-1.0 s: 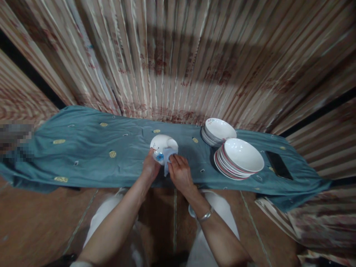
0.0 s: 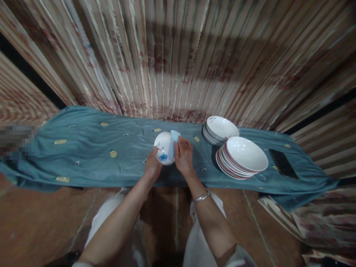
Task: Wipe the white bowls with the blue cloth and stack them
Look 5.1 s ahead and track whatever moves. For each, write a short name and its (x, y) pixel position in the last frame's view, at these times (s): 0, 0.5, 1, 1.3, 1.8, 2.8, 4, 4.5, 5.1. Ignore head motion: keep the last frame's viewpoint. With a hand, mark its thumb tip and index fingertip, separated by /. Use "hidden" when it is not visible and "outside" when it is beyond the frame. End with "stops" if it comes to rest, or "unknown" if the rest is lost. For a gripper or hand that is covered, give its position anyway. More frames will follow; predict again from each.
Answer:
white bowl with blue flower pattern: (165, 148) (166, 148) (170, 147) (175, 147) (175, 151) (177, 156) stops
light blue cloth: (174, 141) (180, 144) (184, 149) (188, 149) (188, 146) (187, 142) (170, 141) (184, 144) (195, 153)
left hand: (157, 145)/(162, 146) (157, 146)/(162, 143) (171, 150)/(168, 148) (175, 157)/(172, 155) (180, 164)/(180, 167) (180, 171)/(163, 149) (180, 171)/(166, 150) stops
right hand: (175, 143)/(174, 138) (181, 147)/(180, 145) (188, 148)/(185, 150) (191, 146)/(187, 150) unknown

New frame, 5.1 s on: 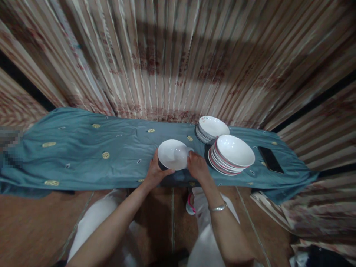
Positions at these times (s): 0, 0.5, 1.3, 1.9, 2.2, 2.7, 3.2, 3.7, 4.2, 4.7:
light blue cloth: (188, 152) (188, 160) (179, 172) (187, 164) (189, 155) (185, 146) (174, 143) (165, 145) (154, 149) (157, 163)
right hand: (189, 157)/(188, 156) (189, 166)/(188, 166) (183, 174)/(179, 172) (188, 169)/(185, 168) (191, 159)/(189, 160) (187, 147)/(186, 145) (178, 145)/(176, 143) (170, 144)/(165, 142) (159, 154)/(152, 153) (166, 168)/(155, 168)

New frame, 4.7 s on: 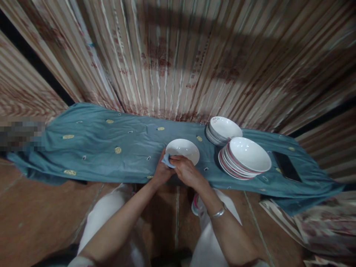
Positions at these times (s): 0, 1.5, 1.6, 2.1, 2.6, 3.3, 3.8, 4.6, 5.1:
light blue cloth: (166, 160) (197, 155) (195, 158) (173, 164) (194, 157) (196, 143) (172, 140) (165, 157) (180, 170)
left hand: (182, 167)/(173, 149) (180, 169)/(167, 146) (181, 169)/(168, 146) (180, 167)/(170, 147) (181, 168)/(169, 146) (181, 167)/(169, 146) (182, 167)/(170, 146) (180, 169)/(159, 146) (181, 172)/(169, 147)
right hand: (175, 166)/(164, 165) (199, 163)/(193, 155) (199, 166)/(192, 159) (177, 174)/(170, 165) (200, 167)/(191, 159) (200, 147)/(194, 149) (178, 141)/(175, 140) (167, 164)/(165, 165) (186, 175)/(178, 174)

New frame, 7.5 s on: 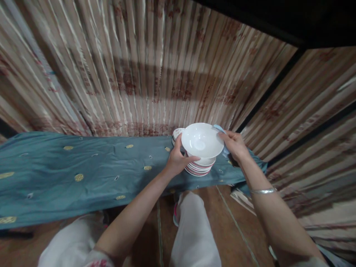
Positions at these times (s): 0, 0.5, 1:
white bowl with blue flower pattern: (202, 142) (204, 151) (203, 153)
light blue cloth: (221, 133) (219, 147) (217, 148)
left hand: (200, 158)/(183, 133) (204, 163)/(191, 143) (204, 163)/(192, 145)
right hand: (217, 133)/(215, 135) (216, 146)/(215, 147) (213, 146)/(211, 148)

